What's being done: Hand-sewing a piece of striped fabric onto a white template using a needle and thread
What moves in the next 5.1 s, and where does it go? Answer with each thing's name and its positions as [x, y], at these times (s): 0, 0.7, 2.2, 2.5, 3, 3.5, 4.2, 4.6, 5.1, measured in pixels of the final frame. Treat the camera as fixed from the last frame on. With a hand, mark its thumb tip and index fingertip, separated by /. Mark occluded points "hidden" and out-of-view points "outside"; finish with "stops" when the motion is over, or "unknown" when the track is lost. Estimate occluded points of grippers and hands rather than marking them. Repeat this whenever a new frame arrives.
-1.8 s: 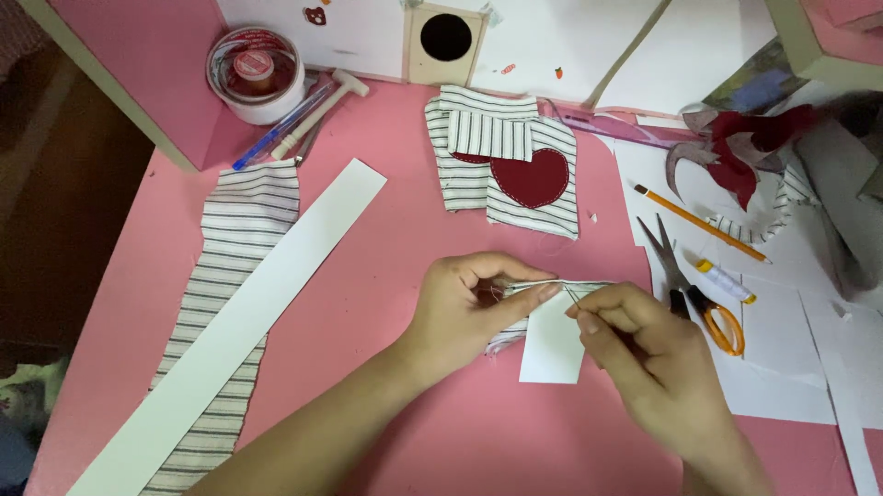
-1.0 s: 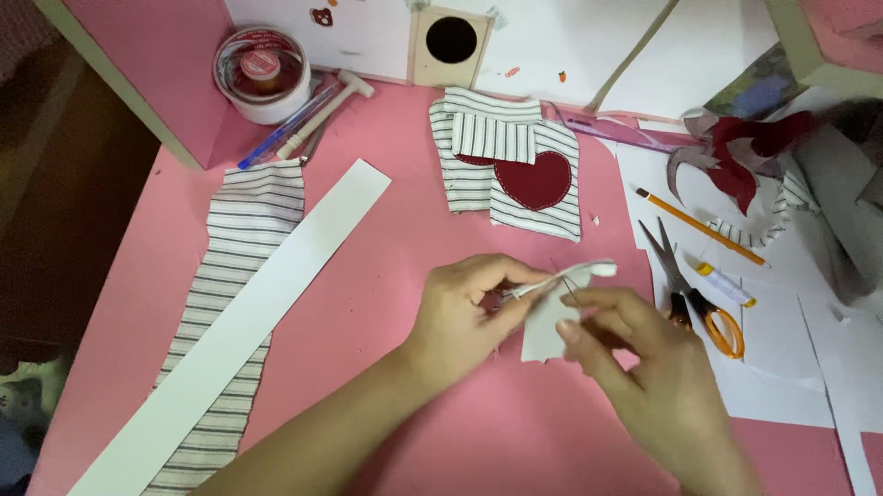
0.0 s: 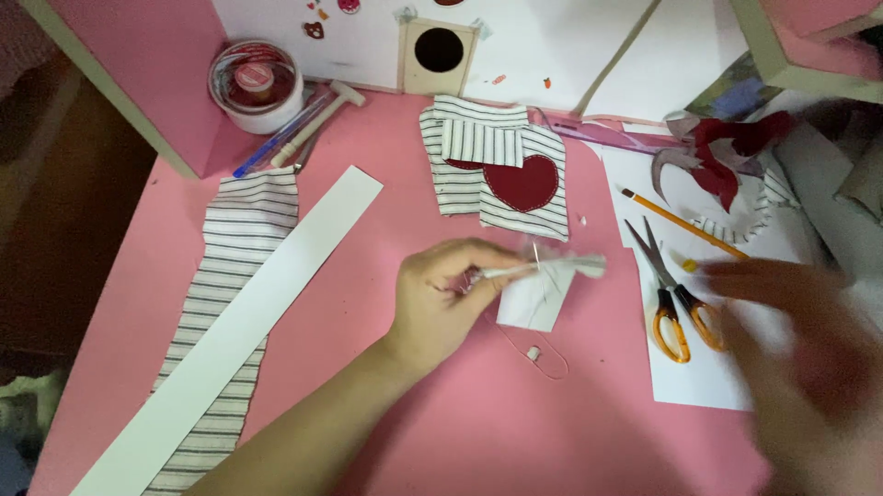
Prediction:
striped fabric piece with white template: [535, 291] [534, 316] [536, 328] [539, 332] [532, 317] [532, 309] [533, 310] [533, 317] [538, 315]
left hand: [523, 274]/[522, 264] [522, 287]/[536, 283] [541, 294]/[540, 281] [542, 287]/[534, 285] [535, 270]/[536, 274] [545, 295]/[540, 274] [550, 301]/[542, 278] [541, 276]/[540, 274] [542, 275]/[539, 277]
right hand: [677, 291]/[666, 279] [816, 193]/[787, 151] [820, 232]/[780, 221] [561, 289]/[561, 269] [553, 281]/[554, 285] [556, 270]/[562, 278] [558, 274]/[557, 281] [556, 289]/[552, 287] [561, 288]/[559, 286]

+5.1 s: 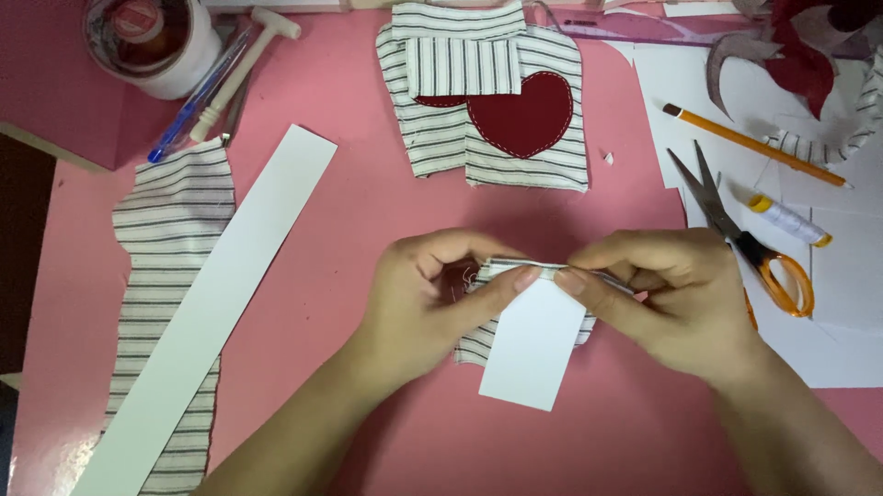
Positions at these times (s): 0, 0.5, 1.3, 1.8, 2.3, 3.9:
striped fabric piece with white template: [531, 328] [559, 321] [569, 318] [550, 356] [545, 347] [516, 328]
left hand: [532, 275]/[530, 274] [528, 283]/[546, 288] [525, 277]/[554, 291] [566, 325]/[563, 310] [555, 301]/[551, 289] [520, 264]/[518, 254]
right hand: [565, 282]/[563, 278] [629, 242]/[598, 265] [613, 284]/[590, 291] [608, 288]/[585, 310] [583, 288]/[571, 266] outside

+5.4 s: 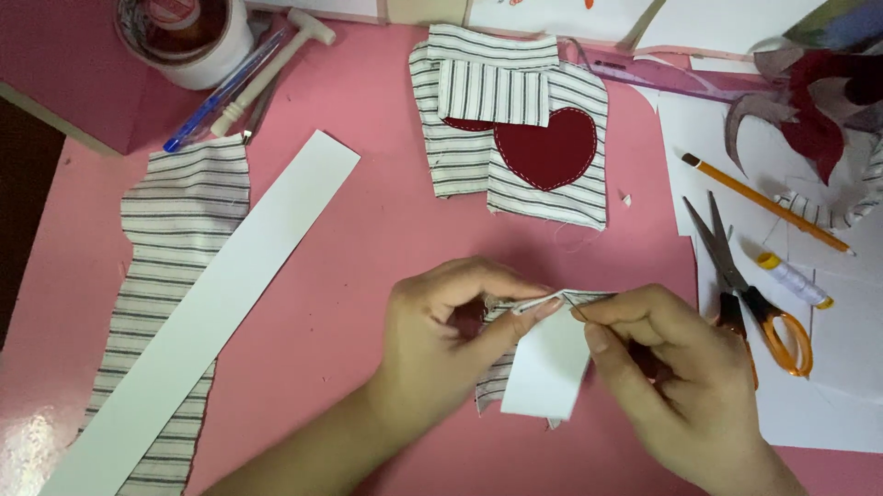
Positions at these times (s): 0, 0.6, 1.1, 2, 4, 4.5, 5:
striped fabric piece with white template: [542, 354] [539, 360] [515, 307] [404, 201] [537, 334] [541, 350] [538, 405]
sewing needle with white thread: [575, 307] [574, 308] [574, 311] [727, 399] hidden hidden hidden
left hand: [551, 307]/[543, 298] [529, 313]/[551, 307] [484, 271]/[502, 261] [349, 166]/[337, 171] [521, 301]/[539, 316] [526, 317]/[532, 326] [558, 340]/[548, 313]
right hand: [592, 334]/[587, 319] [580, 329]/[576, 311] [602, 337]/[590, 318] outside/[732, 407] unknown

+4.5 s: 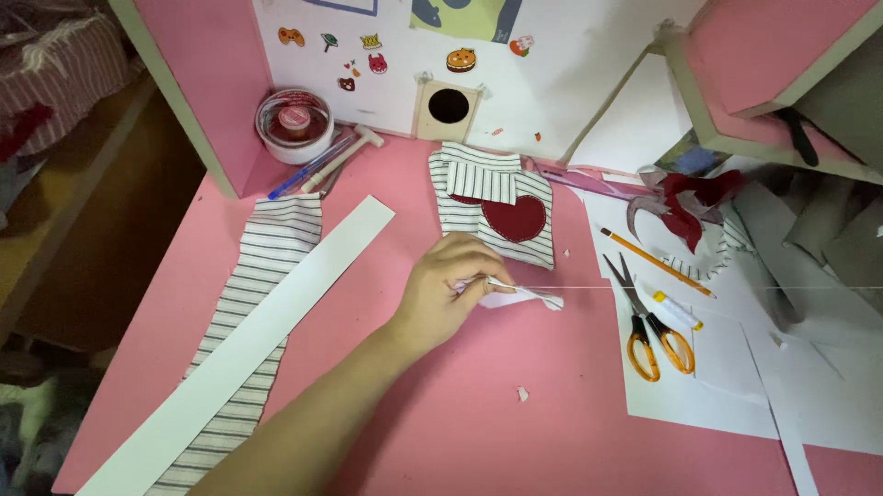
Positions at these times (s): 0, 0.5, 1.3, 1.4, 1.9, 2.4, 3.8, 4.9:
striped fabric piece with white template: [513, 295] [512, 336] [525, 332] [530, 332] [550, 311] [556, 313] [543, 340] [523, 342]
sewing needle with white thread: hidden hidden hidden hidden [564, 319] [556, 332] [551, 344] [523, 300]
left hand: [506, 278]/[509, 282] [522, 295]/[516, 287] [527, 306]/[529, 298] [529, 301]/[530, 299] [527, 290]/[541, 306] [533, 296]/[545, 309] [550, 324]/[546, 311] [519, 299]/[509, 300]

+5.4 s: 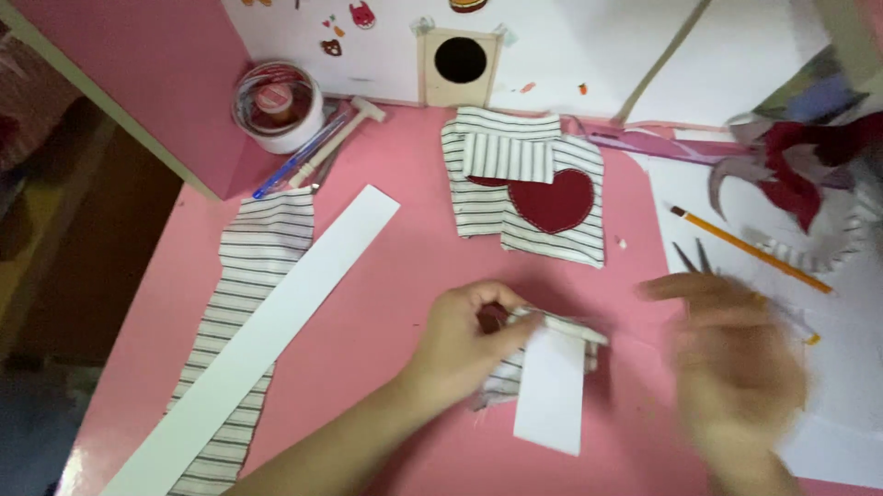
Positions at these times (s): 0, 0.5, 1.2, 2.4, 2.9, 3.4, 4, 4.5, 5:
striped fabric piece with white template: [546, 375] [526, 344] [541, 353] [552, 352] [558, 354] [567, 357] [487, 255] [426, 202] [561, 345]
sewing needle with white thread: hidden hidden [567, 317] [562, 330] [574, 334] [571, 327] [564, 361] hidden hidden
left hand: [538, 320]/[529, 324] [517, 297]/[515, 290] [536, 299]/[534, 302] [534, 319]/[548, 311] [539, 329]/[559, 328] [547, 327]/[554, 321] [449, 233]/[449, 234] [371, 199]/[367, 201] [521, 309]/[530, 312]
right hand: [677, 305]/[730, 310] [848, 342]/[876, 333] [595, 341]/[586, 331] [579, 351]/[570, 340] [581, 352]/[575, 342] [584, 343]/[573, 334] [571, 371]/[565, 358] [556, 441]/[552, 440] [662, 314]/[654, 296]

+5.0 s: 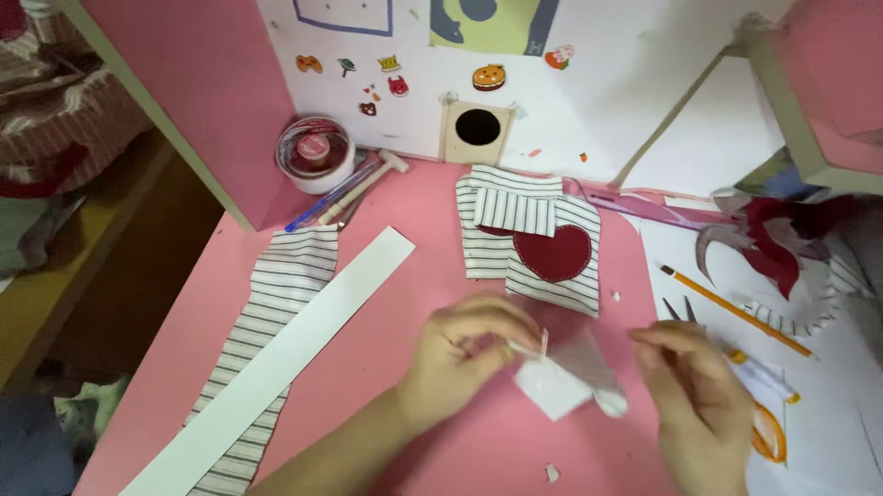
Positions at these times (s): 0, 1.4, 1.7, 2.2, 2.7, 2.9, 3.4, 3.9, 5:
striped fabric piece with white template: [559, 378] [526, 394] [545, 420] [547, 422] [547, 426] [546, 424] [546, 432] [546, 413] [548, 388]
sewing needle with white thread: hidden hidden hidden [612, 323] [600, 336] [595, 341] [645, 305] hidden [574, 372]
left hand: [525, 344]/[533, 347] [523, 335]/[508, 341] [547, 366]/[533, 365] [547, 369]/[535, 371] [552, 379]/[546, 372] [552, 375]/[539, 373] [554, 379]/[543, 378] [558, 369]/[549, 367] [569, 366]/[569, 354]
right hand: [650, 360]/[642, 342] [731, 332]/[748, 326] [583, 384]/[567, 348] [625, 326]/[615, 329] [579, 384]/[573, 366] [603, 344]/[601, 336] [653, 304]/[650, 304] [577, 377]/[580, 372] [573, 390]/[577, 379]

